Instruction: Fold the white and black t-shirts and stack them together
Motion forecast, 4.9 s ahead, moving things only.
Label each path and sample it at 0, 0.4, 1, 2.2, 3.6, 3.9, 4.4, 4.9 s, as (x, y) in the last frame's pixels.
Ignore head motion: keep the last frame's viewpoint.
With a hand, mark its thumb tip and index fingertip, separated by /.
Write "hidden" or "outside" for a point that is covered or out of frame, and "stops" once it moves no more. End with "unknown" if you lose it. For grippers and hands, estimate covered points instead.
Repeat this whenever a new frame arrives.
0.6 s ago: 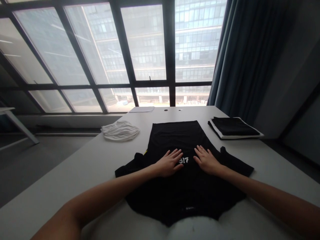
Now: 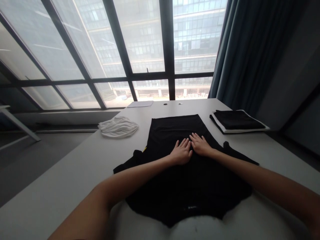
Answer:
left hand: (193, 151)/(191, 141) (183, 135)/(181, 129) (179, 127)/(179, 123) (178, 123)/(177, 120) (167, 184)/(176, 169) (170, 212)/(185, 192) outside/(191, 211) outside/(217, 211)
right hand: (192, 142)/(190, 136) (189, 134)/(189, 129) (183, 126)/(182, 122) (179, 123)/(179, 120) (204, 171)/(196, 155) (205, 183)/(192, 169) (211, 204)/(196, 182) (210, 188)/(198, 177)

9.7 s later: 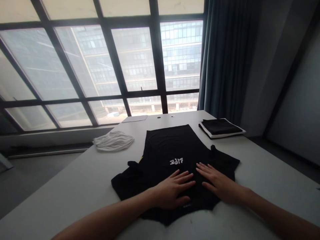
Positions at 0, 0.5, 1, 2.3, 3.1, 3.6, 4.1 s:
right hand: (202, 184)/(194, 169) (202, 185)/(194, 170) (202, 185)/(194, 171) (203, 180)/(196, 167) (227, 157)/(223, 154) (229, 160)/(232, 161) (227, 149)/(228, 149)

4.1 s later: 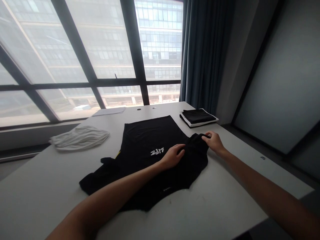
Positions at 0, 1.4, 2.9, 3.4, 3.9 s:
left hand: (186, 150)/(187, 145) (178, 150)/(179, 141) (177, 155)/(182, 156) (195, 171)/(201, 158) (205, 184)/(213, 167)
right hand: (202, 136)/(204, 136) (190, 137)/(185, 134) (187, 140)/(183, 137) stops

